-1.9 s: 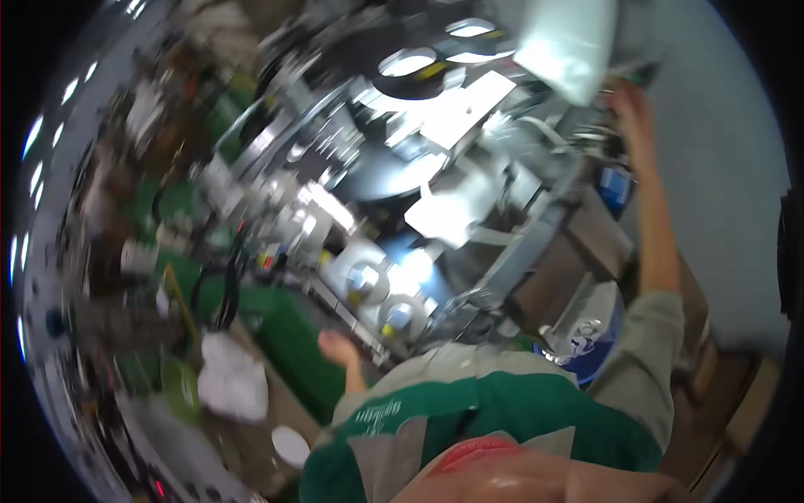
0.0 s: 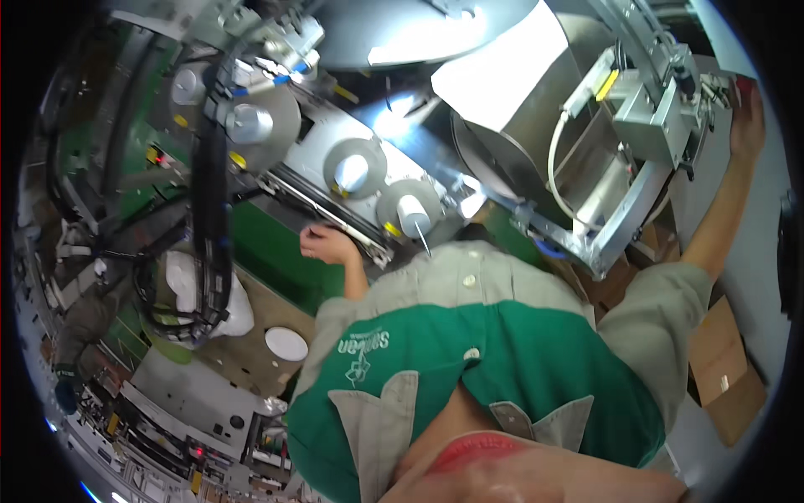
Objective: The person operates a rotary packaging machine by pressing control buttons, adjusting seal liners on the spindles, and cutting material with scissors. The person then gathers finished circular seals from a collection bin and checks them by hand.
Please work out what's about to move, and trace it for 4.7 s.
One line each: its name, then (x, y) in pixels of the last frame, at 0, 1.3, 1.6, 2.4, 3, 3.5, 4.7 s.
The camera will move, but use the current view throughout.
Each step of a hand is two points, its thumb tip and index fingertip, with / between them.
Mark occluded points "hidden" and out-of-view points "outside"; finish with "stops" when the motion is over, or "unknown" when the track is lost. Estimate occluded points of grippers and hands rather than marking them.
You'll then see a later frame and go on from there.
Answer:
metal scissors: hidden hidden hidden hidden (462, 180) (457, 308) (374, 253)
left hand: (314, 227)/(311, 231) (306, 240)/(303, 239) (403, 274)/(402, 273) (462, 152)/(464, 139) (461, 195)/(458, 193) (460, 323)/(456, 324) (388, 260)/(368, 268)

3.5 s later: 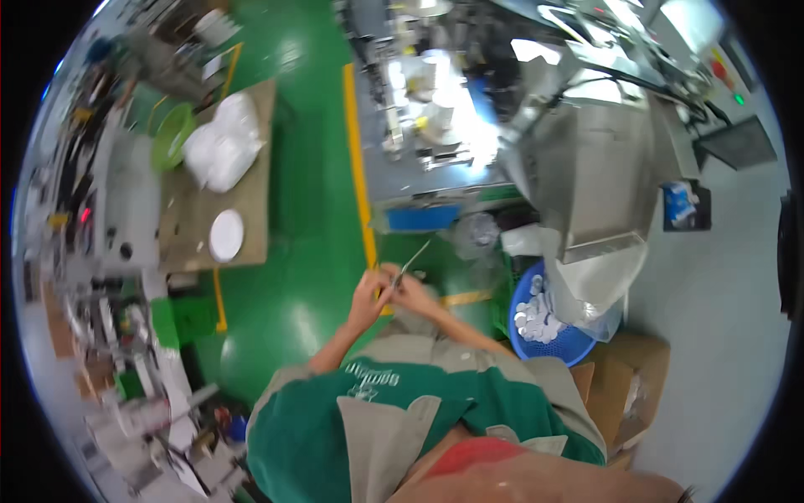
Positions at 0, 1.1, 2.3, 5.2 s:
metal scissors: (400, 275) (393, 113) (382, 174) hidden
left hand: (390, 290)/(386, 285) (397, 126)/(378, 119) (378, 189)/(375, 177) (406, 46)/(406, 48)
right hand: (387, 294)/(387, 271) (425, 74)/(433, 52) (487, 119)/(483, 105) (452, 54)/(448, 52)

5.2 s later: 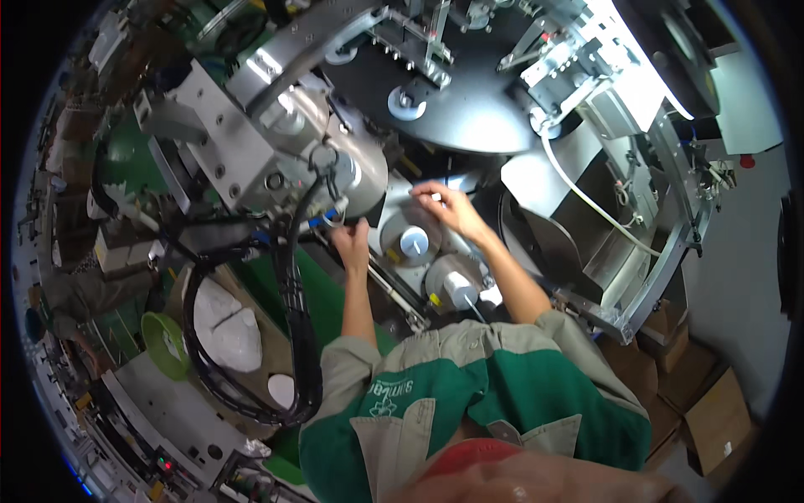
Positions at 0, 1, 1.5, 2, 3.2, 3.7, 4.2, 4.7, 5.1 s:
left hand: (364, 213)/(363, 212) (367, 207)/(363, 203) (368, 188)/(364, 194) (365, 186)/(360, 189) (339, 183)/(338, 174) (340, 176)/(337, 175) (372, 187)/(364, 184) (369, 189)/(358, 185) (361, 202)/(352, 199)
right hand: (426, 199)/(417, 193) (374, 204)/(370, 209) (381, 192)/(373, 186) (381, 201)/(362, 186) (366, 189)/(371, 180) (382, 188)/(376, 181) (439, 220)/(431, 213) (489, 251)/(482, 246) (526, 322)/(520, 314)

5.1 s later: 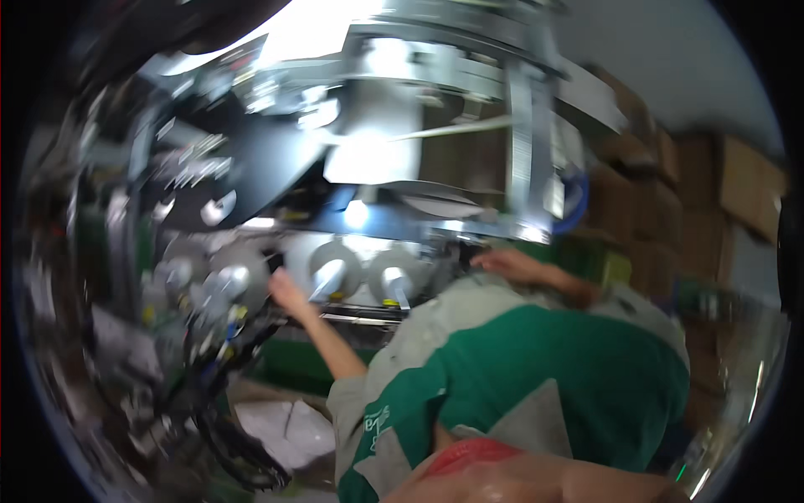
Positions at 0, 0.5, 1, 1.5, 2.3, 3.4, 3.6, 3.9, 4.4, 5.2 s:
round white seal liner: hidden hidden hidden (548, 196) (594, 205) (487, 298) (492, 299) (487, 289) (495, 291) hidden
left hand: (287, 268)/(283, 269) (362, 375)/(354, 371) (428, 354)/(421, 351) (434, 335)/(427, 331) (564, 237)/(560, 230) (477, 308)/(475, 308) (480, 308)/(482, 310) (484, 303)/(480, 303) (494, 301)/(487, 299) (468, 295)/(463, 293)
right hand: (490, 260)/(482, 256) (563, 195)/(557, 196) (551, 184)/(543, 182) (550, 182)/(542, 183) (602, 200)/(600, 190) (496, 283)/(494, 283) (500, 284)/(500, 287) (500, 286)/(495, 281) (506, 288)/(497, 282) (555, 234)/(555, 231)

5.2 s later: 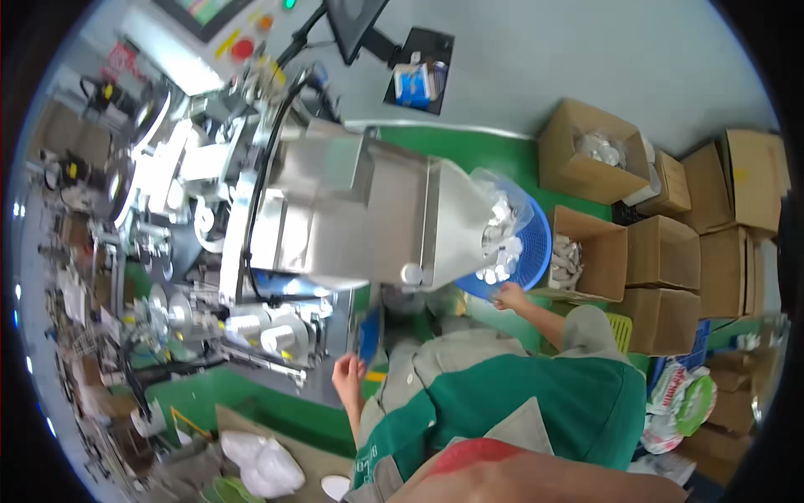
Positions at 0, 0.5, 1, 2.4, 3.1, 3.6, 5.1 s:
left hand: (352, 358)/(351, 356) (314, 393)/(311, 391) (306, 401)/(304, 400) (278, 385)/(289, 387) stops
right hand: (490, 297)/(492, 294) (529, 210)/(533, 206) (272, 61)/(276, 43) (288, 1)/outside outside stops

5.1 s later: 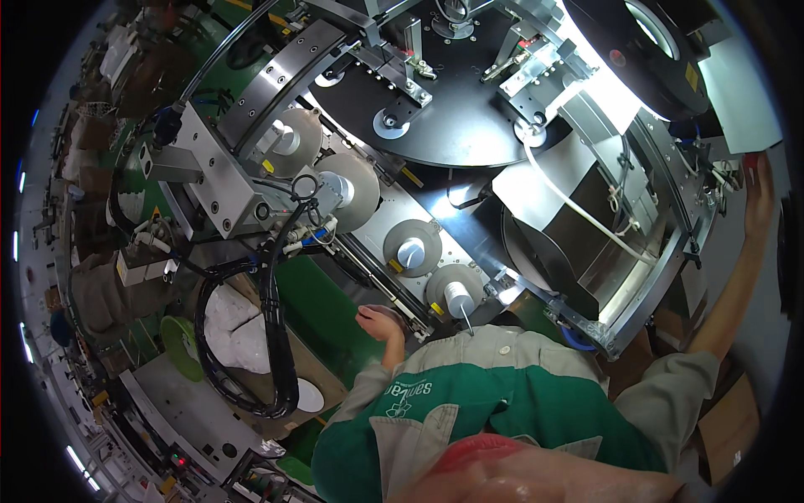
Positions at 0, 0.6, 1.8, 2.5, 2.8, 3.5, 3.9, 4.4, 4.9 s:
left hand: (361, 308)/(366, 310) (360, 246)/(353, 242) (366, 203)/(361, 194) stops

